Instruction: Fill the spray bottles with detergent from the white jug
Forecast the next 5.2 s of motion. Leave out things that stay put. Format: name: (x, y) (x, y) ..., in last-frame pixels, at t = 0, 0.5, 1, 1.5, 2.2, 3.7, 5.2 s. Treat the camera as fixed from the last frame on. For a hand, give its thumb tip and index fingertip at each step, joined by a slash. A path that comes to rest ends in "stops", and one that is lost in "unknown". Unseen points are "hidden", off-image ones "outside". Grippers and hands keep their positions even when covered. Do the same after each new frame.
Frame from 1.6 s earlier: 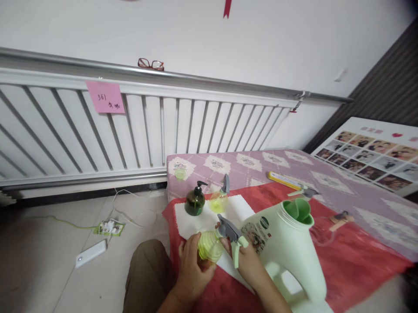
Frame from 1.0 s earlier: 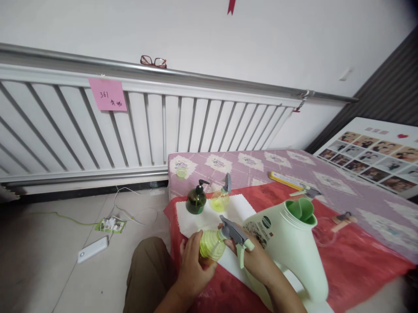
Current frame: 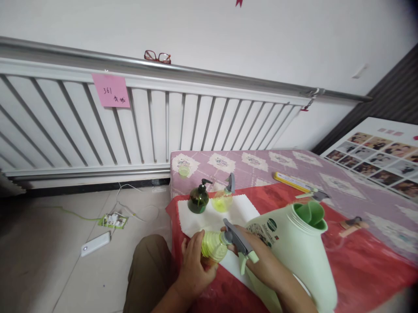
grey and green spray head: (240, 242) (229, 239) (233, 240) (233, 243) (223, 237) (225, 232) (220, 239)
right hand: (230, 244)/(219, 229) (224, 242)/(223, 236) (223, 243)/(224, 223) (219, 244)/(221, 230) (212, 239)/(222, 230) (218, 240)/(225, 236) (212, 248)/(219, 242)

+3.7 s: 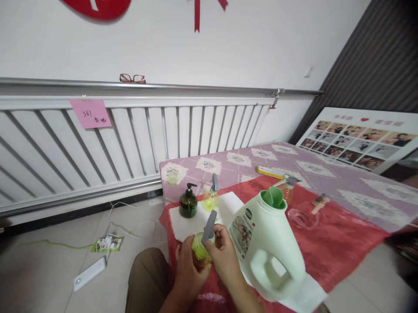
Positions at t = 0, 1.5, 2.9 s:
grey and green spray head: (209, 228) (206, 236) (205, 243)
left hand: (202, 262)/(193, 237) (198, 253)/(193, 232) (203, 244)/(204, 232)
right hand: (203, 237)/(210, 232) (199, 246)/(205, 238) (198, 250)/(205, 237)

